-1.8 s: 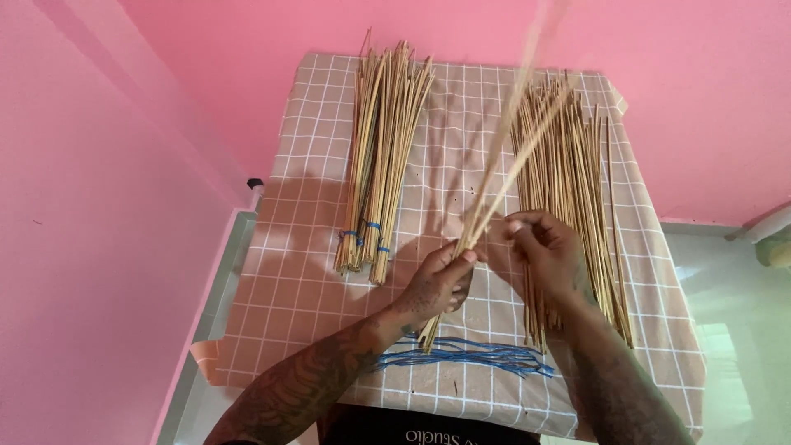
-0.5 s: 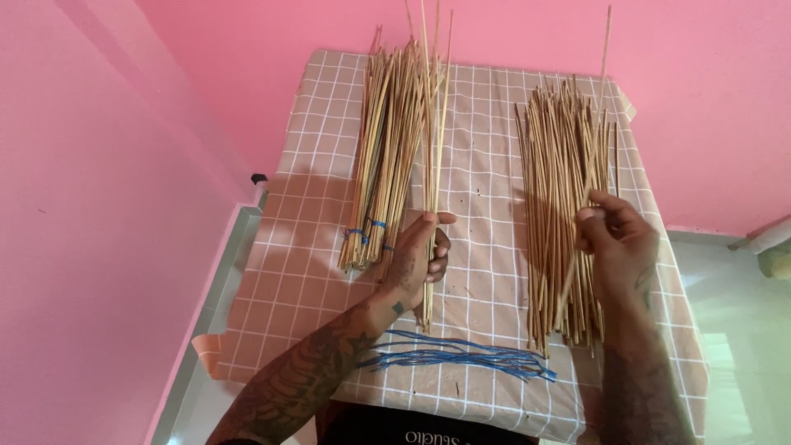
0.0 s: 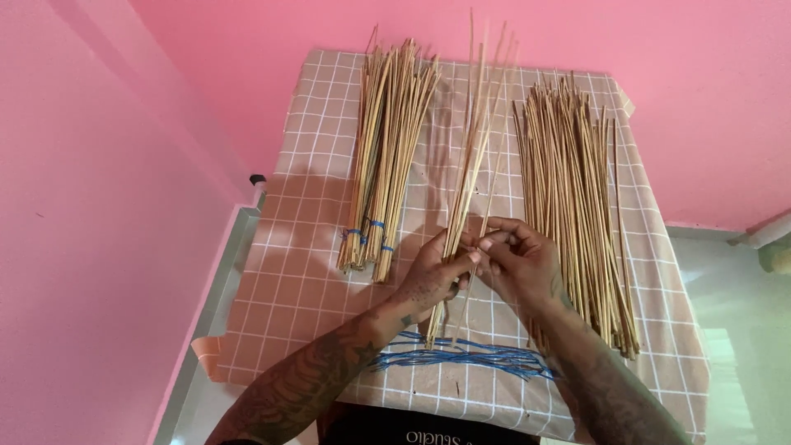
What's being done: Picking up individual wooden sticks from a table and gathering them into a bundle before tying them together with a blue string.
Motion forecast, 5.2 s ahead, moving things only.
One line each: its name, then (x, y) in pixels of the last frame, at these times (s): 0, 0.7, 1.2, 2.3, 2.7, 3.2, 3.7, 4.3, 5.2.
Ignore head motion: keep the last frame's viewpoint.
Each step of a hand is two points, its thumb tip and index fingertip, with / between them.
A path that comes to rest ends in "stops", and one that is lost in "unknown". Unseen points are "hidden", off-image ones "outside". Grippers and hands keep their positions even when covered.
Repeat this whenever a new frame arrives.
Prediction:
gathered bundle of wooden sticks: (465, 192) (462, 168) (442, 170) (445, 174) (451, 177) (467, 179) (447, 166) (422, 164) (441, 173)
thin wooden stick: hidden hidden hidden (523, 175) (483, 198) (478, 197) hidden hidden hidden
left hand: (478, 254)/(475, 248) (461, 235)/(474, 225) (448, 230)/(462, 220) (451, 228)/(461, 230) (457, 227)/(467, 230) (475, 241)/(475, 243) (452, 226)/(462, 234) (454, 225)/(453, 220) (453, 223)/(459, 232)
right hand: (486, 245)/(485, 224) (568, 234)/(588, 214) (579, 234)/(589, 215) (533, 232)/(533, 211) (484, 260)/(480, 240) (479, 257)/(483, 235) (492, 246)/(494, 238) (568, 235)/(592, 217) (582, 226)/(588, 210)

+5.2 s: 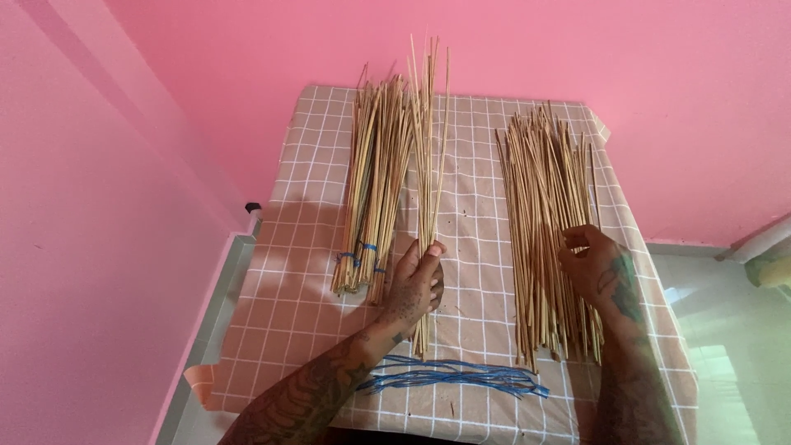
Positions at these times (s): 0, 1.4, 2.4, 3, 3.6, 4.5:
gathered bundle of wooden sticks: (426, 200) (429, 201) (431, 201) (433, 203) (432, 204) (450, 211)
thin wooden stick: hidden (447, 217) (442, 217) (443, 222) (442, 223) (464, 231)
left hand: (439, 247)/(446, 255) (444, 252)/(451, 253) (443, 251)/(448, 260) (443, 252)/(449, 259) (442, 252)/(448, 260) (455, 264)/(464, 264)
right hand: (562, 247)/(566, 231) (533, 258)/(546, 237) (547, 256)/(559, 241) (547, 254)/(560, 244) (563, 246)/(566, 231) (484, 260)/(480, 243)

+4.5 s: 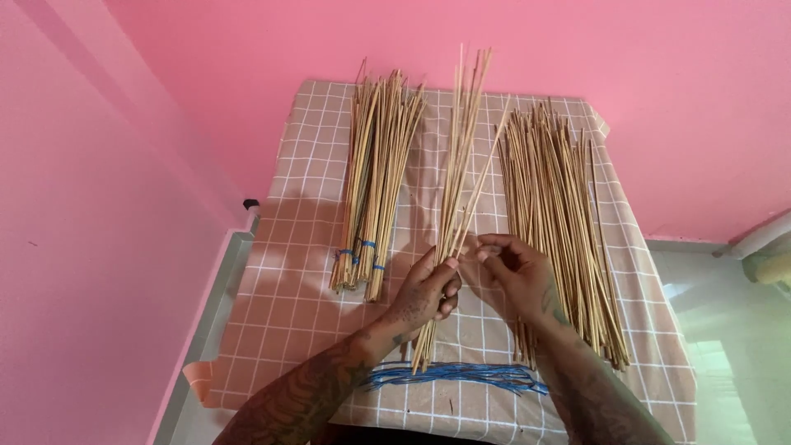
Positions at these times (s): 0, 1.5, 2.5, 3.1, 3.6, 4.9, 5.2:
gathered bundle of wooden sticks: (451, 208) (436, 205) (428, 198) (426, 192) (428, 192) (418, 193) (419, 193)
left hand: (456, 260)/(465, 261) (447, 248)/(449, 255) (444, 245)/(446, 246) (445, 245)/(448, 244) (442, 244)/(447, 247) (437, 241)/(438, 243) (438, 241)/(439, 243)
right hand: (485, 257)/(481, 240) (566, 232)/(563, 221) (517, 243)/(525, 228) (552, 255)/(561, 238) (567, 247)/(568, 229) (491, 257)/(495, 236) (545, 257)/(562, 239)

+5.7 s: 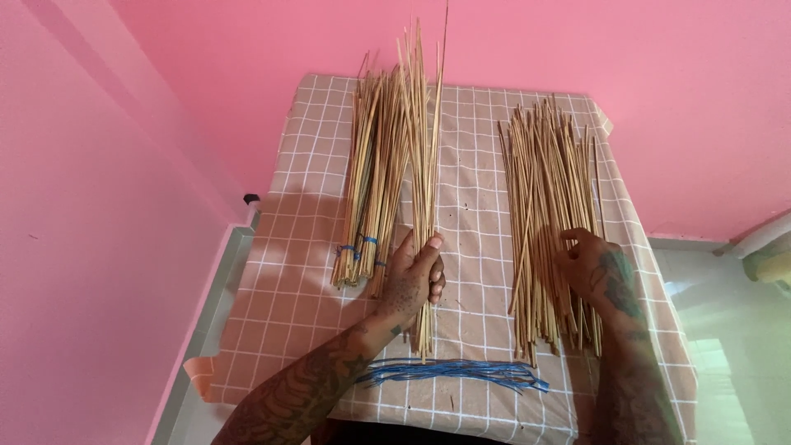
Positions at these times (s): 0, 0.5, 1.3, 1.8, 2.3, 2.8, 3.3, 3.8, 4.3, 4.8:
thin wooden stick: hidden hidden (456, 178) (438, 168) (439, 181) (436, 184) hidden hidden hidden hidden
thin wooden stick: hidden hidden hidden hidden hidden hidden (497, 199) (442, 187) (450, 188) (452, 187)
right hand: (561, 254)/(567, 235) (580, 241)/(571, 237) (443, 290)/(450, 275) (481, 262)/(485, 254) (551, 255)/(565, 241) (571, 244)/(570, 228) (499, 257)/(496, 245) (456, 281)/(455, 274) (544, 251)/(561, 236) (558, 255)/(561, 239)

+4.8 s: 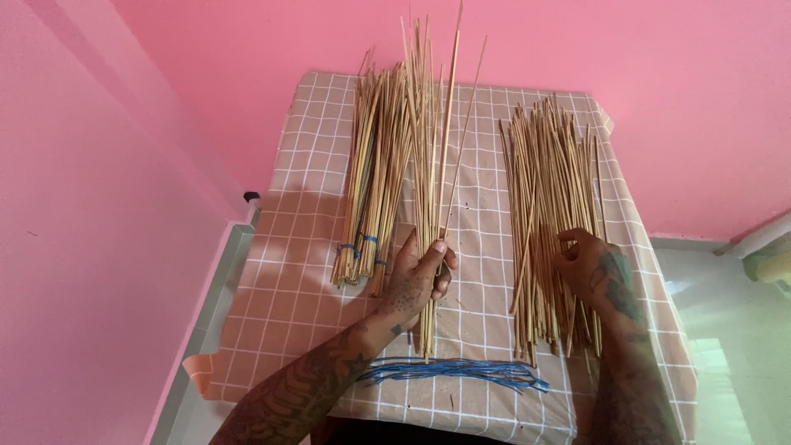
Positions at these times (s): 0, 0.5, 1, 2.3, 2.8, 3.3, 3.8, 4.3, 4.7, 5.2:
gathered bundle of wooden sticks: (426, 189) (426, 189) (426, 190) (427, 189) (405, 191) (413, 193) stops
thin wooden stick: hidden hidden (525, 182) (424, 189) hidden hidden hidden hidden hidden hidden
thin wooden stick: hidden hidden hidden hidden hidden hidden hidden (577, 220) (578, 214) (539, 176)
left hand: (442, 239)/(447, 240) (442, 241)/(445, 241) (440, 239)/(442, 242) (441, 239)/(447, 236) (418, 223)/(434, 225) (422, 229)/(439, 231) stops
right hand: (560, 254)/(563, 238) (575, 238)/(576, 222) (547, 232)/(553, 216) (508, 246)/(511, 244) (545, 240)/(561, 232) (554, 257)/(565, 243) (565, 251)/(575, 233) (580, 244)/(586, 255) (583, 233)/(581, 248) (544, 232)/(551, 240)

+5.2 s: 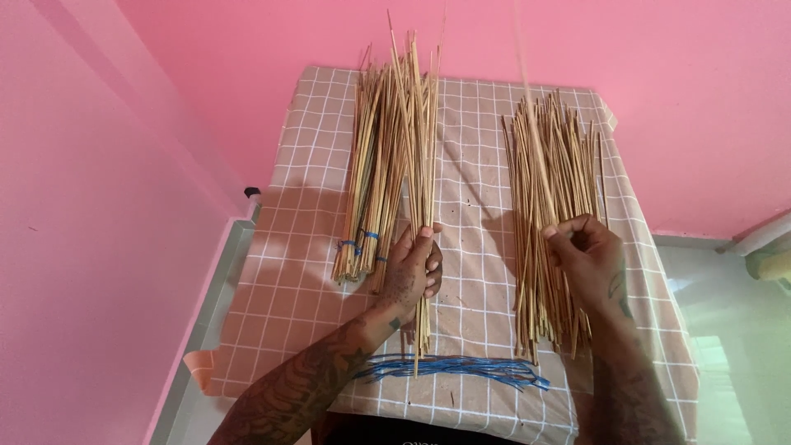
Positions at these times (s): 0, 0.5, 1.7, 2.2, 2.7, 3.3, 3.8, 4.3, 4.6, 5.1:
right hand: (547, 229)/(554, 237) (539, 234)/(543, 231) (519, 244)/(527, 240) (550, 253)/(572, 229) (560, 250)/(570, 231) (568, 242)/(576, 226) (564, 244)/(580, 218) (555, 240)/(574, 224) (562, 245)/(577, 229) (567, 241)/(580, 234)

